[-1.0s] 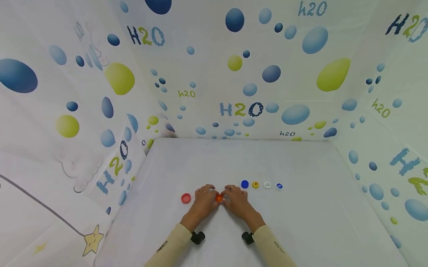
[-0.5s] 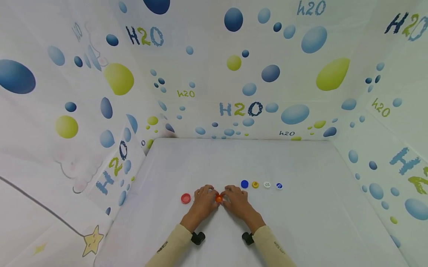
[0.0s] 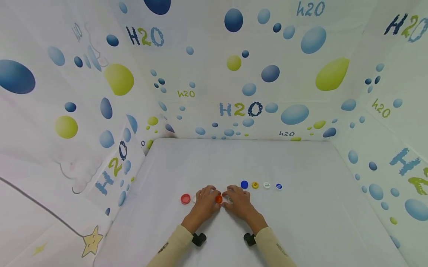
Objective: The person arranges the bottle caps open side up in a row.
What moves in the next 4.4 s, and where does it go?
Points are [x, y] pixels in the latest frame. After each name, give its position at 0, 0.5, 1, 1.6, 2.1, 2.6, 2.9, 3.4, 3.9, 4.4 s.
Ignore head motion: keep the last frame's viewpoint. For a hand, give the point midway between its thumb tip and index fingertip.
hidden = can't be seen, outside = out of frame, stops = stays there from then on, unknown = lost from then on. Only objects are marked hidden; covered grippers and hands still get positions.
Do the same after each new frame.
left hand: [216, 199] [221, 201] [222, 201] [223, 201] [224, 202] [224, 201] stops
right hand: [217, 199] [221, 199] [224, 200] [226, 201] [227, 201] [227, 200] [226, 200] [226, 200] [226, 199] [227, 194]

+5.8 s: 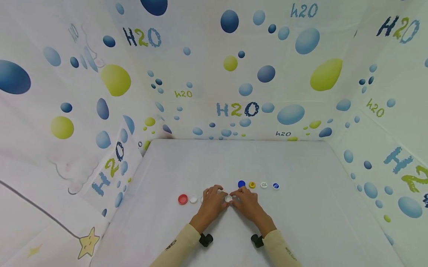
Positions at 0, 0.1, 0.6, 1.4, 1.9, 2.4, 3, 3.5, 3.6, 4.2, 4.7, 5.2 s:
left hand: [224, 199] [223, 199] [222, 199] [228, 197] [231, 187] [233, 183] [233, 184] [234, 184] [235, 184] [235, 183] [236, 183] [237, 190]
right hand: [225, 199] [225, 199] [224, 200] [230, 194] [236, 187] [238, 184] [237, 184] [239, 185] [239, 185] [238, 185] [240, 183] [240, 189]

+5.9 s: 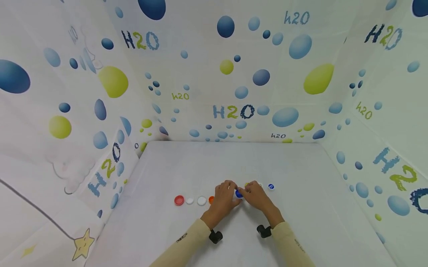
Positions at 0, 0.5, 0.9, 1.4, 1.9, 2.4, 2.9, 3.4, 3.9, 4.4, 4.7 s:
left hand: [234, 195] [235, 197] [233, 199] [233, 199] [233, 200] [236, 197] [237, 189] [238, 184] [239, 184] stops
right hand: [236, 194] [237, 196] [235, 199] [235, 201] [235, 201] [238, 199] [243, 191] [245, 186] stops

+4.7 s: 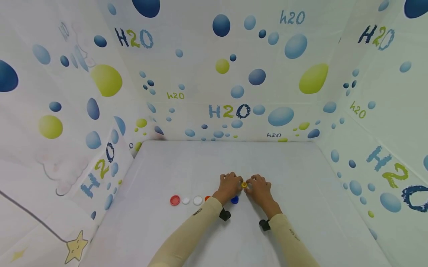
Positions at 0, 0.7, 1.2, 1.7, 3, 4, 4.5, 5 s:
yellow bottle cap: [244, 185] [244, 184] [244, 183] [244, 182] [249, 193] [250, 197] stops
left hand: [238, 185] [238, 184] [238, 183] [240, 183] [245, 194] [245, 198] stops
right hand: [240, 186] [240, 185] [240, 184] [241, 184] [246, 190] [246, 198] stops

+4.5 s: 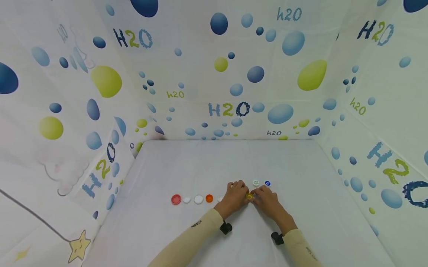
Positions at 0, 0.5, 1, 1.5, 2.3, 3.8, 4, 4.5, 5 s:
left hand: [244, 197] [244, 197] [245, 190] [247, 182] [247, 180] [251, 183] [251, 183] [252, 184] [254, 188]
right hand: [246, 198] [246, 198] [252, 188] [253, 183] [252, 182] [252, 183] [252, 183] [253, 183] [256, 188]

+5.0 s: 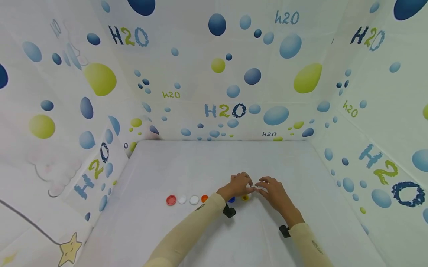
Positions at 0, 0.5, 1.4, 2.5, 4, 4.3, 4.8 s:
white printed bottle cap: [254, 186] [255, 190] [256, 189] [257, 198] stops
left hand: [249, 188] [250, 191] [252, 189] [250, 199] [250, 187] [252, 183] [253, 182]
right hand: [251, 189] [252, 192] [255, 190] [253, 199] [261, 186] stops

